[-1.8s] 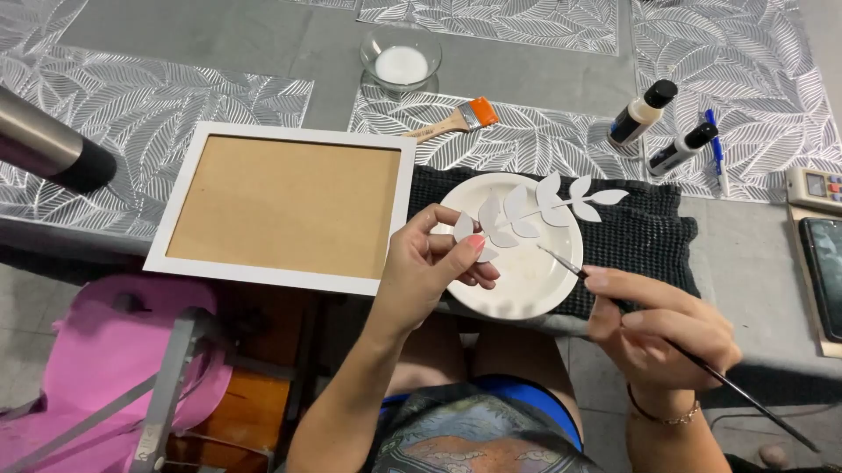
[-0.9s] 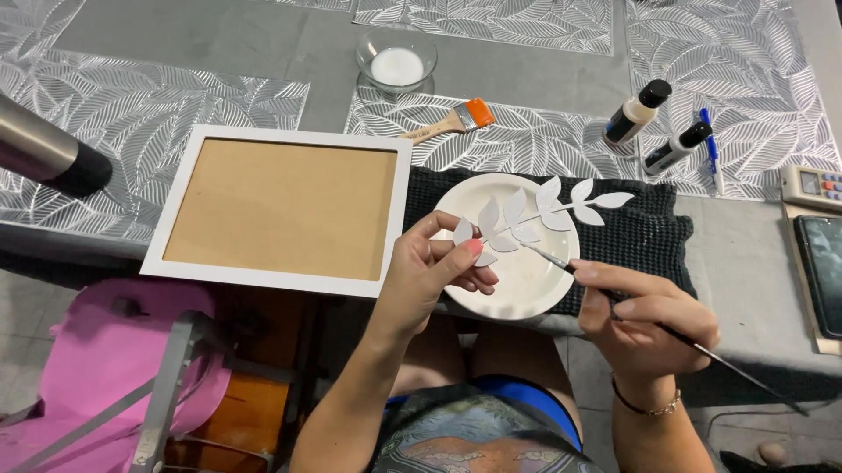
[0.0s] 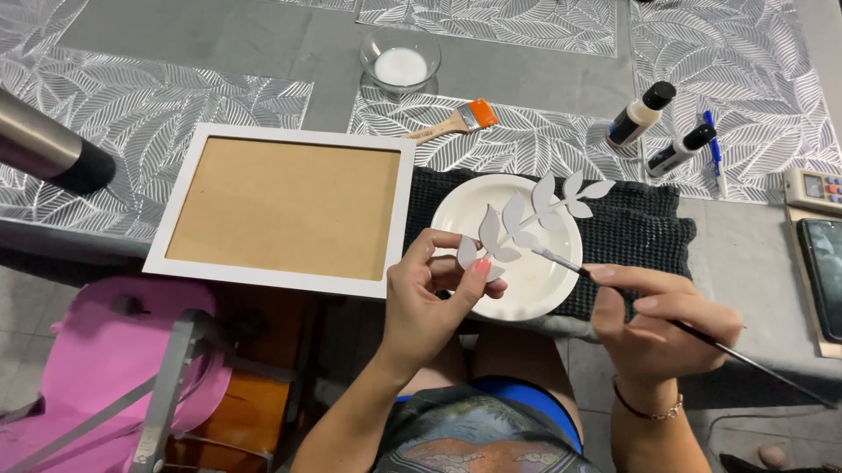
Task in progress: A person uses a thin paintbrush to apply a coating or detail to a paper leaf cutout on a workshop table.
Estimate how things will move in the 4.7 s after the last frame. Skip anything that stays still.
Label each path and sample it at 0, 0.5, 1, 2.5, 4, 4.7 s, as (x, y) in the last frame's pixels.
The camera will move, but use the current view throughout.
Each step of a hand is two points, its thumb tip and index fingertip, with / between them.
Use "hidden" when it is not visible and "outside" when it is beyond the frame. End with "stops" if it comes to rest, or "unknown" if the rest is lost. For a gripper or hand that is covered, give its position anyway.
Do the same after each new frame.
gray leaf branch cutout: (530, 219) (540, 224) (506, 221) (518, 263) stops
thin black paintbrush: (668, 319) (685, 298) (627, 283) (588, 357) (608, 353) (600, 355)
left hand: (489, 266)/(471, 258) (491, 269)/(476, 259) (449, 257)/(440, 248) (458, 289)/(447, 277) stops
right hand: (608, 280)/(649, 314) (631, 274)/(684, 291) (576, 272)/(604, 281) (561, 340)/(608, 366) (567, 321)/(609, 342) (568, 333)/(608, 352)

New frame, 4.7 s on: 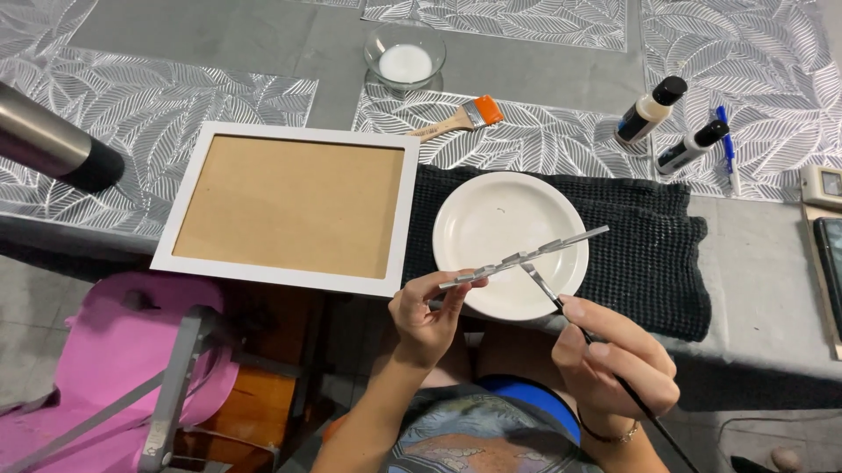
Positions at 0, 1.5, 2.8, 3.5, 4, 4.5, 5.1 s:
gray leaf branch cutout: (524, 258) (529, 257) (513, 241) (531, 249) (536, 246) (537, 243) (530, 243)
thin black paintbrush: (603, 357) (601, 361) (645, 353) (671, 284) (678, 278) (683, 284) (645, 288)
left hand: (465, 290)/(452, 277) (474, 288)/(461, 275) (471, 285)/(457, 273) (477, 296)/(477, 284) (481, 296)/(480, 286) (484, 296)/(485, 288) (489, 297)/(488, 296)
right hand: (569, 335)/(611, 355) (563, 326)/(602, 352) (597, 313)/(638, 337) (633, 281)/(684, 286) (613, 274)/(670, 277) (618, 270)/(677, 284) (623, 279)/(662, 290)

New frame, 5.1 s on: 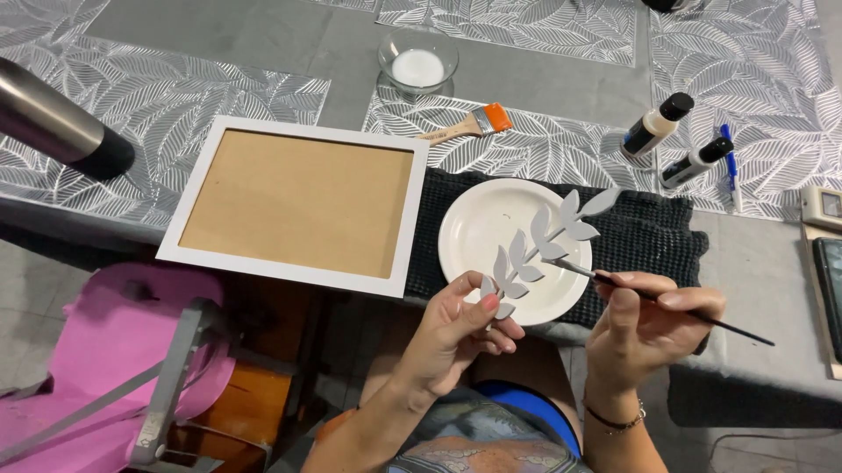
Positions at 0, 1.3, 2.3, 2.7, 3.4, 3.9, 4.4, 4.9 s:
gray leaf branch cutout: (538, 250) (534, 239) (528, 236) (529, 235) (525, 238) (536, 246) stops
thin black paintbrush: (651, 298) (631, 309) (623, 321) (632, 327) (659, 301) (683, 301) (681, 301) (676, 303)
left hand: (496, 300)/(494, 300) (499, 296)/(501, 295) (495, 296)/(500, 292) (492, 296)/(494, 291) (487, 294)/(481, 286) stops
right hand: (630, 288)/(668, 301) (605, 283)/(637, 307) (590, 298)/(640, 320) (600, 300)/(649, 325) (632, 286)/(676, 305) (636, 293)/(711, 290) (631, 292)/(707, 294) (618, 292)/(688, 297)

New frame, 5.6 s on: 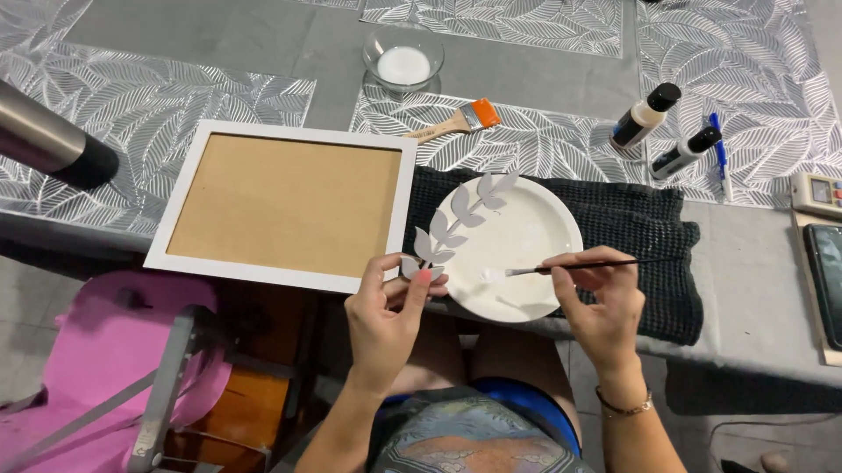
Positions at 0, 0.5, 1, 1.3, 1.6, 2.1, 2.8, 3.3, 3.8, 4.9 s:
gray leaf branch cutout: (459, 221) (472, 238) (501, 247) (506, 248) (508, 249) (507, 250) (508, 247) (510, 246) (514, 246) (517, 251)
thin black paintbrush: (579, 265) (560, 272) (622, 350) (600, 345) (594, 339) (585, 345) (583, 345) (585, 340) (625, 326) (670, 314)
left hand: (428, 277)/(414, 270) (428, 280)/(421, 273) (455, 291)/(443, 282) (461, 295)/(448, 284) (463, 296)/(450, 285) (462, 296)/(449, 284) (464, 296)/(453, 286) (465, 298)/(460, 287) (464, 304)/(463, 289) (469, 305)/(465, 293)
right hand: (558, 270)/(580, 260) (529, 271)/(556, 273) (590, 333)/(650, 353) (567, 325)/(621, 346) (561, 318)/(612, 338) (552, 324)/(597, 350) (552, 322)/(593, 349) (553, 318)/(590, 344) (590, 299)/(639, 325) (631, 286)/(688, 311)

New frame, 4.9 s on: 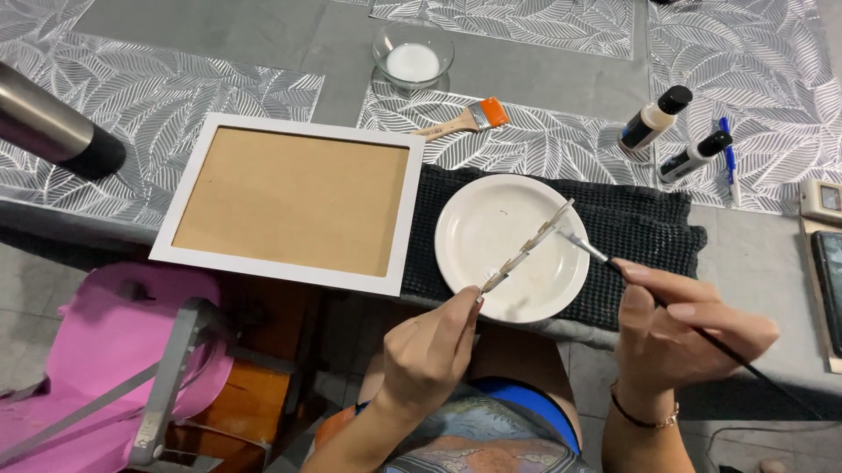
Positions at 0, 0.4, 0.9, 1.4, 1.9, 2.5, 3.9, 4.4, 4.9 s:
gray leaf branch cutout: (525, 250) (524, 248) (525, 247) (529, 246) (526, 246) (528, 247) (524, 272) stops
thin black paintbrush: (679, 317) (620, 355) (603, 353) (607, 349) (632, 353) (610, 352) (660, 210) (684, 203) (692, 214)
right hand: (641, 287)/(697, 314) (586, 341)/(638, 364) (563, 325)/(593, 342) (571, 318)/(605, 345) (590, 321)/(636, 347) (570, 322)/(608, 346) (605, 239)/(645, 168) (611, 223)/(659, 181) (619, 234)/(669, 197)

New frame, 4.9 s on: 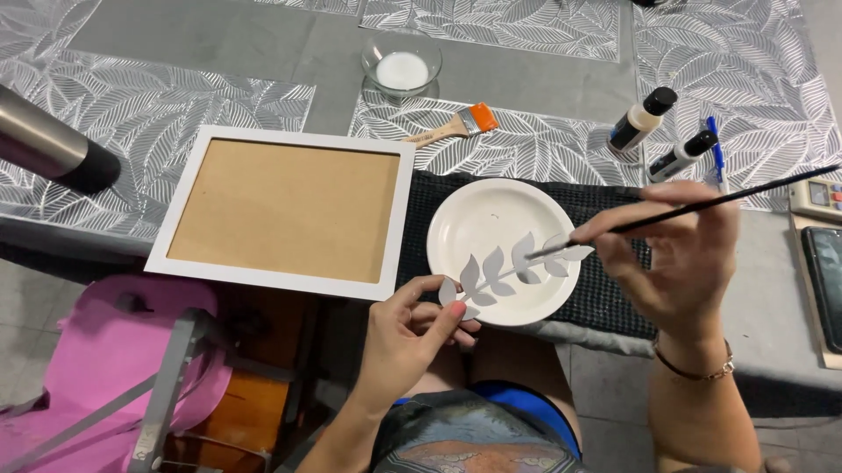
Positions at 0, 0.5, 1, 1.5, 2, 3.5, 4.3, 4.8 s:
gray leaf branch cutout: (510, 272) (506, 269) (506, 271) (510, 273) (513, 270) (523, 278) (538, 285) (545, 283)
thin black paintbrush: (674, 214) (642, 205) (657, 234) (664, 246) (697, 281) (750, 407) (612, 258) (627, 266)
left hand: (463, 309)/(460, 289) (462, 305)/(457, 289) (462, 306)/(459, 290) (465, 307)/(462, 288) (470, 314)/(456, 292) (472, 302)/(467, 283) (481, 311)/(488, 289) (481, 315)/(493, 294)
right hand: (605, 236)/(651, 198) (588, 223)/(624, 194) (597, 249)/(643, 228) (606, 258)/(650, 246) (662, 279)/(741, 287) (728, 359)/(801, 390) (601, 264)/(631, 255) (595, 273)/(640, 270)

